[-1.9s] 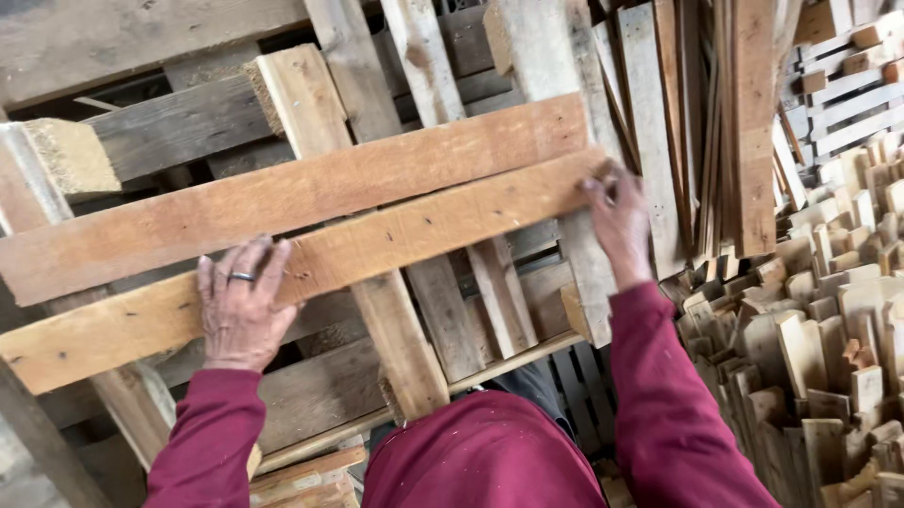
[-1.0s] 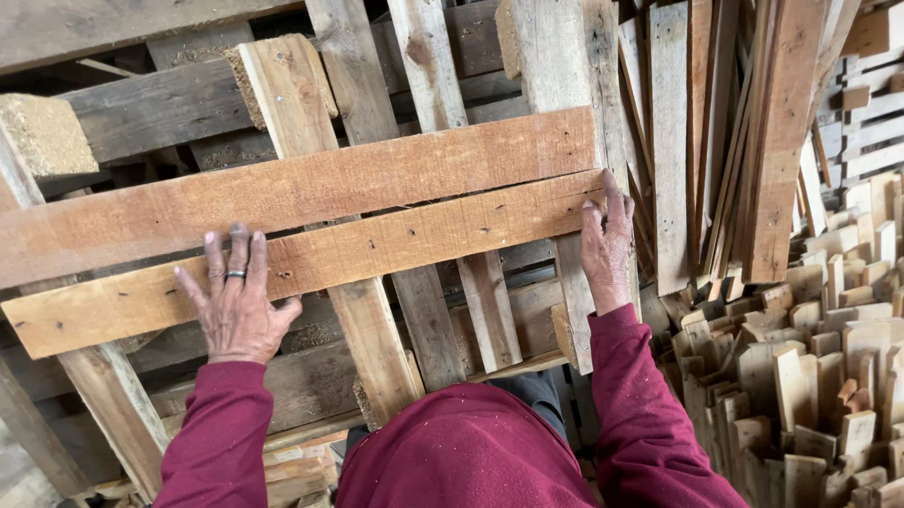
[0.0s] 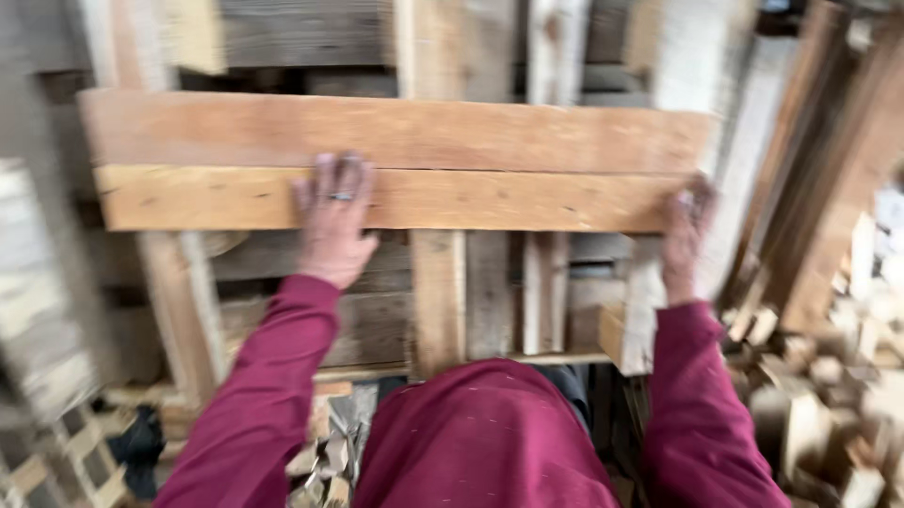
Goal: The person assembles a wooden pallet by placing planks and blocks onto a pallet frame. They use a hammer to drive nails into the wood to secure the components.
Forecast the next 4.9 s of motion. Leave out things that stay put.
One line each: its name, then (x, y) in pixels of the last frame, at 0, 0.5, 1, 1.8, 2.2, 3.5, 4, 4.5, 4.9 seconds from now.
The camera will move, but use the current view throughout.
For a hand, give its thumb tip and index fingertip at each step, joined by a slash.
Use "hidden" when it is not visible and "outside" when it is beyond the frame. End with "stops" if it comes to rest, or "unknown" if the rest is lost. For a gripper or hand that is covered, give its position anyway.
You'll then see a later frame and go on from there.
narrow orange plank with nail holes: (395, 199) (393, 201) (414, 259) (447, 245) (399, 91) (366, 26) stops
wide reddish-brown plank: (395, 134) (395, 134) (395, 134) (395, 134) (395, 134) (440, 273) (440, 368) (480, 381) (494, 391)
left hand: (377, 236)/(368, 159) (349, 231)/(358, 188) (374, 273)/(371, 219) (368, 293)/(348, 220) (329, 150)/(309, 53) (378, 300)/(369, 222) (374, 395)/(359, 326) (469, 405)/(451, 333) (602, 386)/(623, 328)
right hand: (683, 181)/(710, 153) (686, 223)/(694, 205) (683, 263)/(685, 253) (667, 240)/(682, 230) (739, 113)/(742, 107) (708, 281)/(713, 268) (662, 362)/(666, 351) (650, 370)/(658, 356) (649, 368)/(654, 354)

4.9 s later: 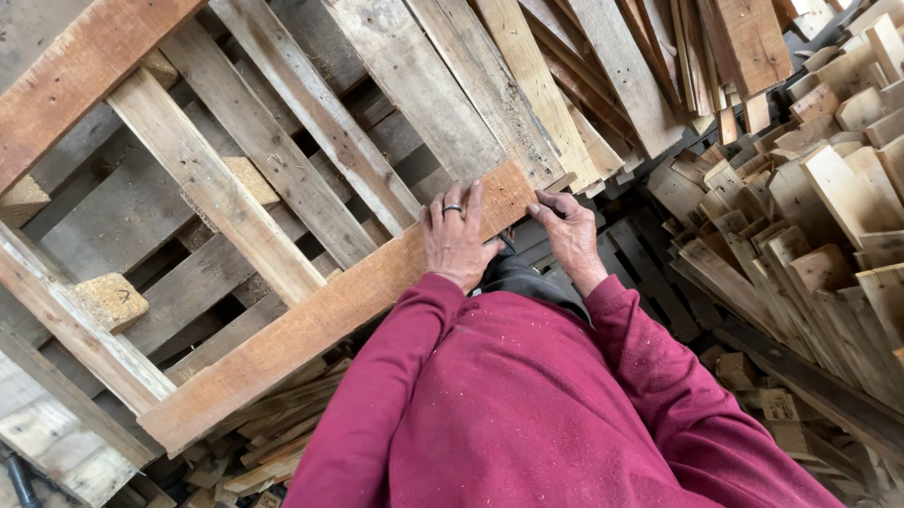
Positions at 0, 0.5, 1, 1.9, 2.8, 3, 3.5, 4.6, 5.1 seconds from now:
wide reddish-brown plank: (346, 303) (356, 302) (338, 310) (344, 306) (306, 296) (271, 325) (250, 331) (252, 315) (252, 315)
claw hammer with taped handle: (20, 480) (20, 480) (20, 480) (20, 480) (20, 480) (20, 480) (20, 480) (20, 480) outside
left hand: (503, 248)/(472, 179) (498, 242)/(476, 184) (480, 235)/(422, 178) (460, 247)/(410, 217) (193, 403)/(187, 419) (152, 432)/(164, 427) (182, 397)/(193, 387) (130, 429)/(117, 449) outside
right hand: (526, 201)/(530, 185) (529, 202)/(529, 190) (532, 193)/(535, 169) outside (304, 294)/(300, 289) (225, 338)/(223, 329) (114, 392)/(110, 390) (59, 432)/(65, 425) outside

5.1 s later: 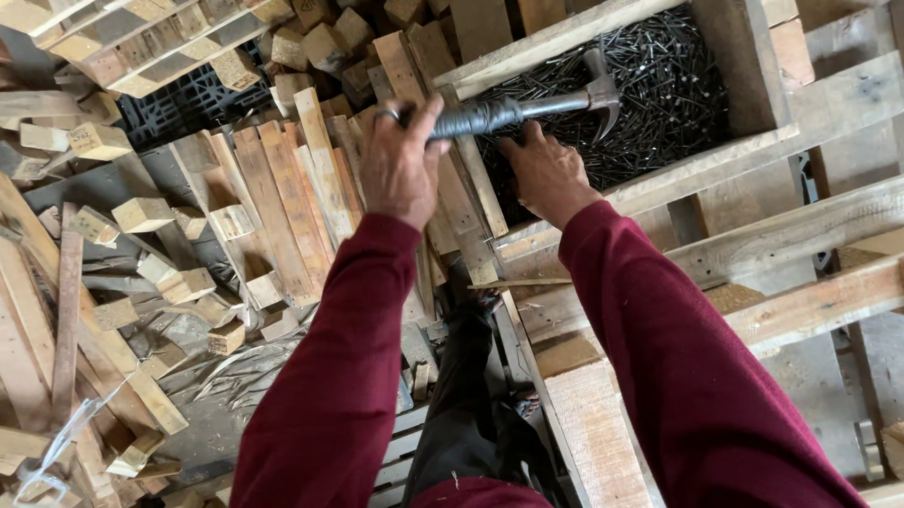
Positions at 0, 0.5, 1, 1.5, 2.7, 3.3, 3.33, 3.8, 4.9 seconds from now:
handful of nails: hidden (553, 159) (548, 153) (519, 159) (561, 150) (567, 160) (565, 160) (553, 151) (593, 202)
left hand: (445, 118)/(447, 58) (514, 141)/(511, 120) (540, 62)/(579, 104) (501, 95)/(536, 98) (592, 47)/(612, 104) (598, 66)/(613, 120) (596, 69)/(612, 121) (569, 109)/(592, 120) (587, 140)/(620, 124)
right hand: (499, 176)/(479, 125) (529, 151)/(534, 142) (549, 108)/(546, 76) (525, 164)/(535, 133) (580, 104)/(571, 109) (573, 112)/(556, 115) (575, 109)/(557, 109) (612, 114)/(604, 107) (655, 241)/(659, 229)

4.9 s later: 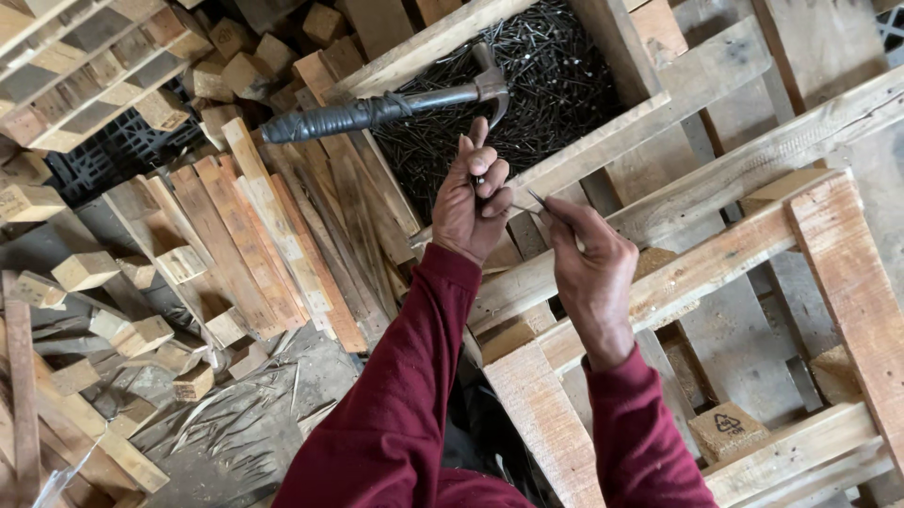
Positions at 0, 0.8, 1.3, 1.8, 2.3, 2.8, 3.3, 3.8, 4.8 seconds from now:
wide reddish-brown plank: (551, 430) (551, 430) (551, 430) (551, 430) (551, 430) outside outside outside outside
claw hammer with taped handle: (393, 107) (393, 107) (393, 107) (465, 176) (632, 504) outside outside outside outside
handful of nails: (480, 186) (590, 299) (394, 264) (429, 295) (604, 457) outside outside outside outside
left hand: (461, 129)/(489, 110) (578, 236)/(599, 245) (366, 227)/(380, 230) (421, 271)/(428, 271) (620, 444)/(617, 445) outside outside outside outside
right hand: (548, 214)/(549, 202) (630, 296)/(635, 287) (401, 184)/(410, 159) (467, 143)/(444, 153) outside outside outside outside outside

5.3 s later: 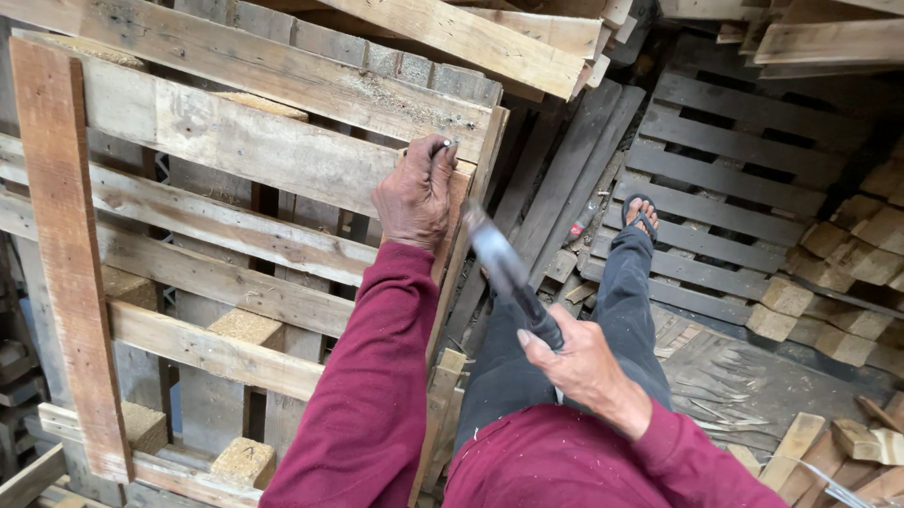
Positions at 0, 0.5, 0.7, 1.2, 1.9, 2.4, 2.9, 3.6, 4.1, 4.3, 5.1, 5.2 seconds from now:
wide reddish-brown plank: (441, 261) (426, 299) (420, 307) (413, 320) (420, 295) (427, 275) (373, 315) (357, 333) (334, 413) (336, 414) (311, 432) (305, 439)
claw hammer with taped handle: (520, 294) (520, 306) (521, 314) (527, 278) (540, 257) (526, 250) (570, 259) (559, 251) (547, 230) (554, 226) outside outside
handful of nails: (431, 155) (439, 146) (444, 142) (448, 139) (449, 130) (429, 122) (416, 173) (427, 170) (443, 167) (442, 167) (358, 165) (353, 166)
left hand: (454, 147)/(445, 140) (463, 142)/(457, 132) (465, 141)/(459, 131) (470, 138)/(462, 127) (468, 130)/(459, 123) (450, 116)/(442, 110) (439, 156)/(432, 150) (452, 159)/(444, 155) (462, 154)/(458, 143) (456, 153)/(452, 141) (345, 132)/(342, 122) (339, 130)/(332, 120)
right hand: (520, 338)/(530, 331) (555, 331)/(571, 317) (563, 328)/(575, 309) (573, 312)/(586, 286) (584, 292)/(603, 275) (554, 283)/(569, 269) (566, 275)/(555, 303) (551, 283)/(556, 297) (559, 264)/(568, 276) (554, 267)/(555, 275) outside (837, 219)/(740, 245)

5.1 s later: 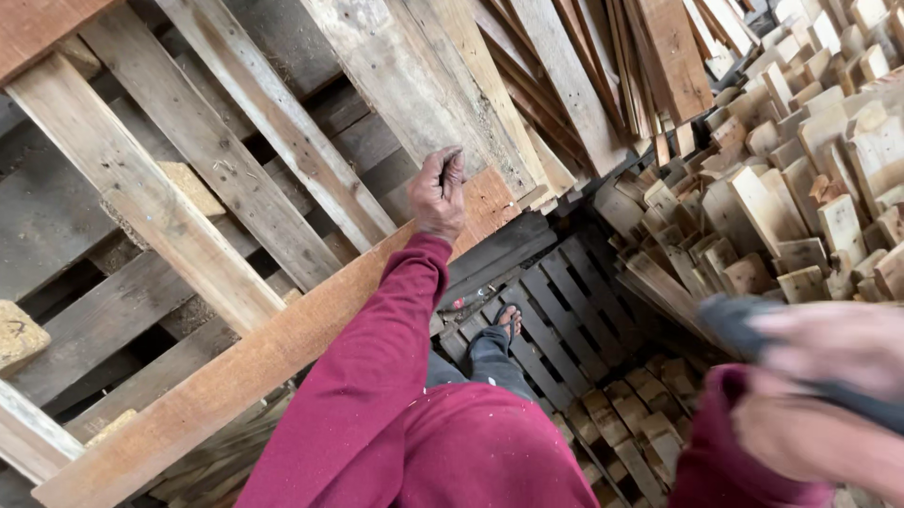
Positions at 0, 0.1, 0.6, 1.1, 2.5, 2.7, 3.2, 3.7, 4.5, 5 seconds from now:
wide reddish-brown plank: (290, 343) (287, 346) (277, 348) (261, 358) (164, 382) (156, 396) (145, 407) (135, 412) (127, 408) (122, 415)
claw hammer with taped handle: (805, 367) (788, 379) (799, 388) (558, 259) (207, 344) (203, 336) (155, 355) (87, 378) (5, 381) (30, 391)
handful of nails: (445, 172) (444, 171) (442, 164) (427, 149) (59, 497) (52, 500) (61, 488) (69, 478) (133, 442) (132, 442)
left hand: (459, 148)/(458, 140) (459, 145)/(457, 135) (453, 137)/(453, 137) (447, 113)/(445, 131) (17, 495)/(17, 491) (12, 505)/(9, 502) (34, 479)/(23, 484) (53, 464)/(26, 479) (97, 430)/(93, 436) (97, 429)/(93, 435)
right hand: (845, 386)/(773, 370) (753, 345)/(701, 344) (750, 338)/(700, 335) (543, 298)/(538, 310) (220, 368)/(259, 342) (218, 350)/(253, 326) (167, 367)/(202, 346) (101, 395)/(153, 359) (14, 399)/(74, 361) (7, 409)/(69, 367)

